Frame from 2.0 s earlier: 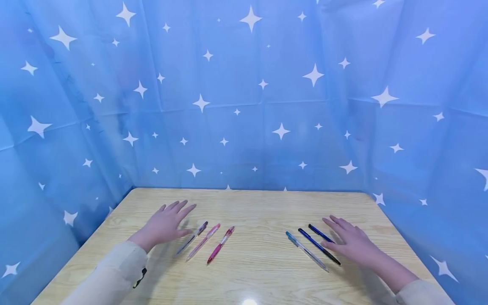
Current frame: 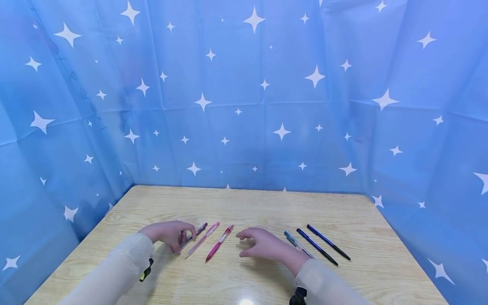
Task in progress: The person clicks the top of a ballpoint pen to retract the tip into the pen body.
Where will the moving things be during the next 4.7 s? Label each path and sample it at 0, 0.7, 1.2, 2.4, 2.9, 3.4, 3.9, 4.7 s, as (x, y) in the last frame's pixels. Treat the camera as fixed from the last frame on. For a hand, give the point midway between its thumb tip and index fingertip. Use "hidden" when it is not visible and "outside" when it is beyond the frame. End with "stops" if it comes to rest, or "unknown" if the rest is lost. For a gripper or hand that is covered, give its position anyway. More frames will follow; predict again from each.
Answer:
purple ballpoint pen: (192, 237) (198, 226) (215, 227) (259, 220) (266, 217) stops
left hand: (192, 248) (195, 238) (214, 238) (262, 236) (272, 232) (279, 231) stops
right hand: (243, 246) (244, 233) (253, 219) (269, 202) (276, 196) (282, 196) (283, 198) (279, 196)

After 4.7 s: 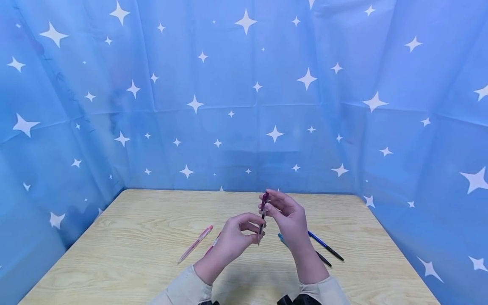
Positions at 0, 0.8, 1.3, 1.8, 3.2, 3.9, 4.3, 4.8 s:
purple ballpoint pen: (263, 218) (255, 213) (232, 213) (208, 217) (179, 238) (194, 239) stops
left hand: (270, 232) (258, 230) (231, 229) (206, 233) (181, 247) (185, 240) (199, 245) (201, 252)
right hand: (272, 198) (263, 198) (250, 211) (238, 234) (220, 255) (217, 251) (223, 249) (223, 254)

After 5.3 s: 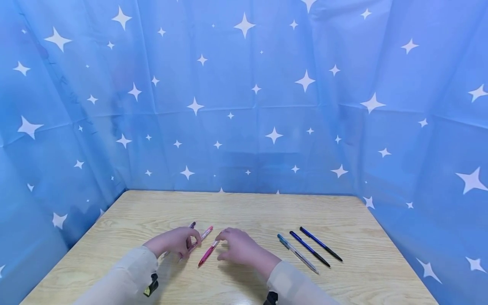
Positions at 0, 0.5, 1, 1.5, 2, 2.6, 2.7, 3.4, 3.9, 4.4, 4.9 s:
light pink ballpoint pen: (198, 241) (206, 233) (225, 232) (243, 230) (255, 221) (269, 219) (270, 219) (273, 220) stops
left hand: (198, 253) (208, 243) (226, 243) (245, 244) (259, 234) (273, 233) (274, 233) stops
right hand: (222, 251) (232, 235) (252, 221) (262, 215) (271, 205) (279, 196) stops

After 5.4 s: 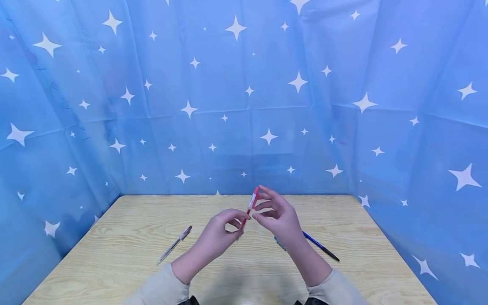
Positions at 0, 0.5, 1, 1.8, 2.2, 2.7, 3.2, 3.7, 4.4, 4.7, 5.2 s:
light pink ballpoint pen: (248, 213) (221, 216) (205, 225) (193, 244) (188, 246) (197, 238) stops
dark pink grip ballpoint pen: (209, 251) (209, 251) (209, 251) (209, 251) (209, 251) (209, 251) (209, 251) (210, 249) (211, 251) (217, 248) (236, 236)
left hand: (252, 226) (231, 229) (213, 236) (194, 249) (191, 254) (196, 248) (212, 254) (215, 260) (210, 264) (217, 258) (240, 247)
right hand: (262, 201) (240, 222) (231, 237) (222, 250) (222, 253) (224, 249) (233, 256) (238, 261) (239, 263) (247, 250) (262, 229)

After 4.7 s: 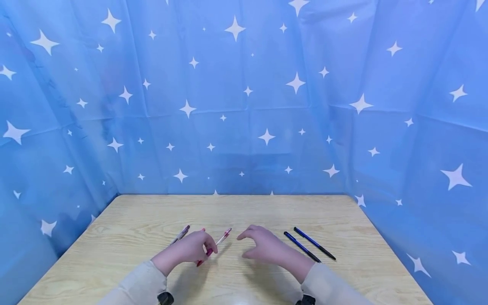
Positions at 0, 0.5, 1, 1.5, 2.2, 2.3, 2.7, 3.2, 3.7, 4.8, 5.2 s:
dark pink grip ballpoint pen: (215, 247) (235, 234) (249, 221) (263, 215) (274, 216) (275, 216) (274, 216) (274, 218) (273, 218) (232, 230) (215, 229)
left hand: (215, 257) (239, 246) (255, 233) (269, 230) (283, 230) (283, 229) (282, 230) (283, 231) (282, 231) (237, 243) (219, 243)
right hand: (245, 249) (260, 228) (271, 208) (275, 194) (280, 191) (281, 192) (282, 193) (283, 196) (282, 196) (250, 212) (241, 226)

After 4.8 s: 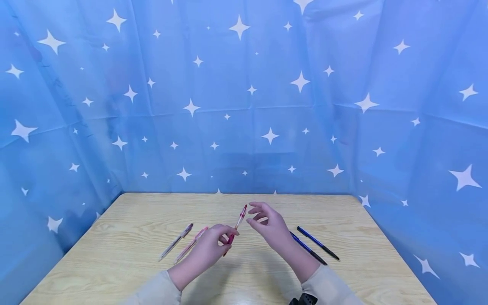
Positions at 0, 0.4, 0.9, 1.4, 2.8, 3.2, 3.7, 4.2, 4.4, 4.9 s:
dark pink grip ballpoint pen: (236, 229) (219, 228) (209, 236) (205, 241) (212, 245) stops
left hand: (240, 241) (222, 241) (210, 246) (206, 251) (224, 250) (239, 247) (254, 249) (263, 251) (266, 252) (271, 252)
right hand: (253, 211) (244, 225) (237, 239) (236, 246) (256, 253) (274, 248) (293, 250) (300, 260) stops

